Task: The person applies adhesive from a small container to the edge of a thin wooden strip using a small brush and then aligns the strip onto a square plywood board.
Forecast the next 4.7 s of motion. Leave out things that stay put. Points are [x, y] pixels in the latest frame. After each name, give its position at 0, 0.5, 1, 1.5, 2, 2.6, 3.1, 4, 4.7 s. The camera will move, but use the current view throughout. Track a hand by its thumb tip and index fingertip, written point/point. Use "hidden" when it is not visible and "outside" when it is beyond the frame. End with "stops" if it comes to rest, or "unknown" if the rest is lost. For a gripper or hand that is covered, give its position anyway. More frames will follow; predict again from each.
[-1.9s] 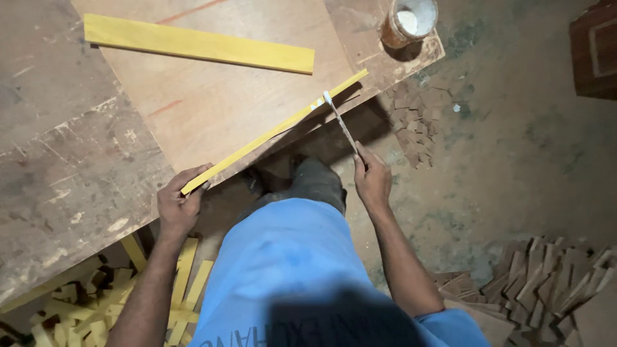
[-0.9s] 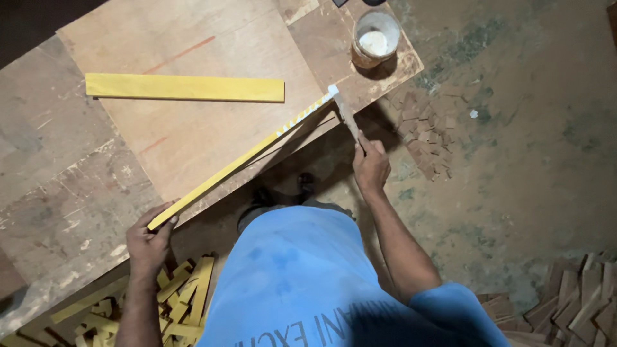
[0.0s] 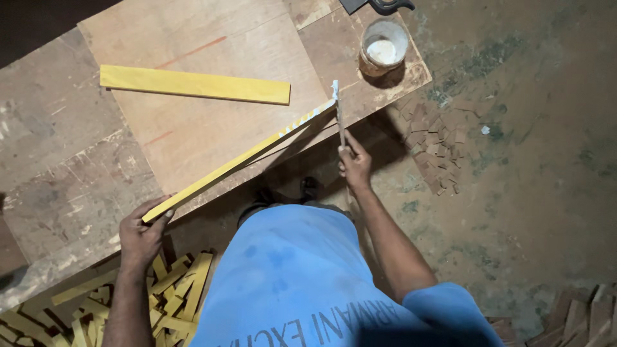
yellow wooden strip: [239, 159] [237, 161] [236, 157] [234, 151] [228, 134] [209, 132] [212, 132] [202, 140] [195, 142]
wooden glue applicator stick: [340, 125] [345, 131] [305, 138] [313, 131] [248, 164] [303, 116] [262, 135] [250, 163] [209, 179]
left hand: [170, 212]/[167, 199] [167, 212]/[163, 199] [166, 210]/[164, 197] [168, 206]/[166, 192] [169, 184]/[166, 169] [165, 184]/[161, 165] [167, 180]/[163, 161] [163, 182]/[158, 164] [166, 180]/[157, 165]
right hand: [341, 150]/[346, 133] [350, 157]/[349, 140] [307, 165]/[306, 146] [322, 154]/[319, 139] [273, 183]/[269, 170] [302, 112]/[308, 105] [264, 158]/[267, 138] [257, 180]/[255, 160] [230, 204]/[225, 181]

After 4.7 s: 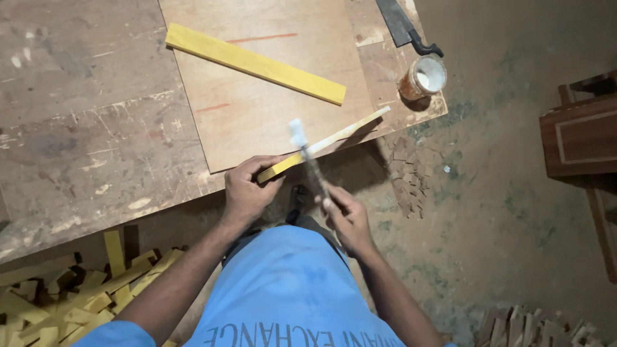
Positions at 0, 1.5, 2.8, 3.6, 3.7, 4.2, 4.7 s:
yellow wooden strip: [323, 145] [321, 140] [304, 163] [300, 154] stops
yellow wooden strip: [255, 65] [255, 65] [255, 65] [262, 62] [261, 61] [159, 67] [101, 91]
wooden glue applicator stick: [318, 179] [303, 191] [467, 94] stops
left hand: [283, 174]/[280, 159] [268, 168]/[275, 149] [221, 191]/[221, 182] [214, 181]/[215, 173] [216, 180]/[215, 168] [210, 149]/[200, 141] [165, 149]/[151, 149]
right hand: [326, 204]/[323, 183] [317, 215]/[310, 191] [357, 109]/[356, 93] [340, 101]/[339, 75] [337, 104]/[335, 79] [249, 120]/[245, 93] [349, 109]/[365, 97]

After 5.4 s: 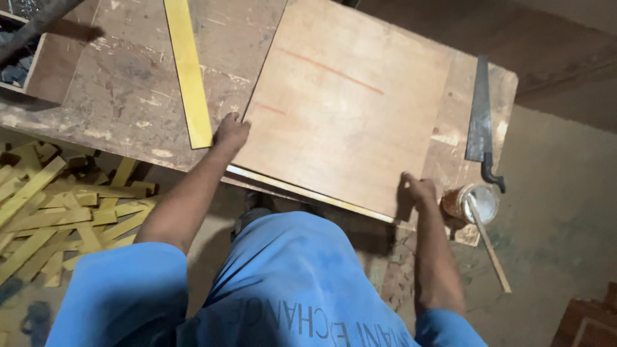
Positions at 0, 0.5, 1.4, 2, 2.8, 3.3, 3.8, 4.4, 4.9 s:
yellow wooden strip: [310, 195] [310, 195] [310, 195] [310, 195] [311, 209] [315, 209] [309, 204] stops
yellow wooden strip: [186, 63] [186, 63] [187, 56] [192, 80] stops
left hand: [251, 123]/[243, 116] [246, 130]/[244, 125] [222, 140]/[189, 131] [222, 167]/[215, 169] [222, 171]/[220, 170] [223, 170]/[225, 168] [228, 179]/[231, 154] [222, 175]/[227, 154] [220, 175]/[226, 152]
right hand: [404, 174]/[411, 186] [417, 172]/[416, 184] [416, 188]/[422, 194] [426, 220]/[420, 221] [400, 228]/[403, 227] [402, 226]/[407, 227] [396, 226]/[400, 218] [393, 222]/[397, 217] [390, 223]/[396, 220]

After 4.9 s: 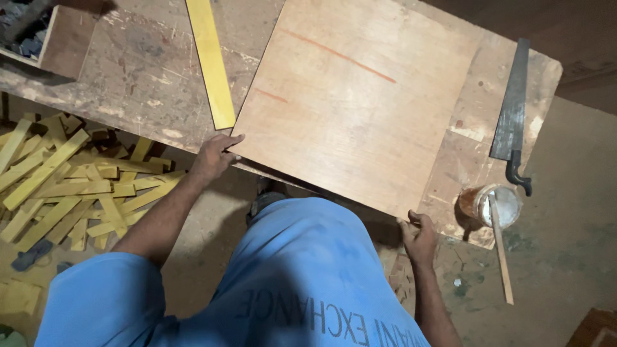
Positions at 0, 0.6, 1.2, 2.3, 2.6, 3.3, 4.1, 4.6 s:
yellow wooden strip: [208, 50] [203, 35] [217, 20] hidden hidden hidden hidden hidden
square plywood board: [355, 99] [352, 94] [360, 94] [354, 97] [352, 100] [352, 91] [340, 108] [337, 109]
left hand: [235, 157]/[242, 135] [226, 125]/[222, 118] [217, 125]/[211, 112] [280, 35]/[280, 25] [283, 33]/[283, 25] [223, 158]/[230, 136] [228, 162]/[229, 146] [229, 163]/[232, 148]
right hand: [404, 219]/[411, 217] [424, 187]/[412, 198] [424, 198]/[409, 208] [422, 199]/[408, 210] [423, 198]/[409, 212] [394, 222]/[403, 204] [407, 221]/[410, 217] [412, 214]/[414, 215]

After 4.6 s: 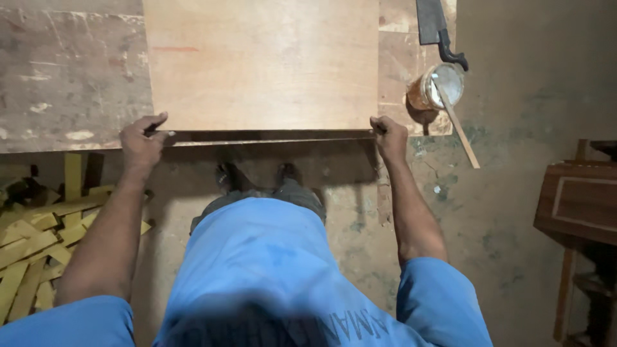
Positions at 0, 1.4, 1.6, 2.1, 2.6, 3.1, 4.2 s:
yellow wooden strip: [268, 135] [273, 132] [274, 131] [278, 131] [276, 130] [281, 136] [288, 119]
square plywood board: [262, 34] [273, 49] [274, 48] [281, 47] [275, 42] [275, 48] outside
left hand: [168, 131]/[164, 114] [168, 128]/[164, 112] [168, 128]/[166, 112] [171, 127]/[173, 111] [171, 122]/[164, 111] [174, 128]/[166, 124] [139, 101]/[134, 99]
right hand: [372, 121]/[374, 122] [374, 131]/[374, 122] [375, 132]/[375, 124] [380, 133]/[377, 124] [375, 126]/[384, 117] [377, 130]/[386, 122] [365, 111]/[375, 108]

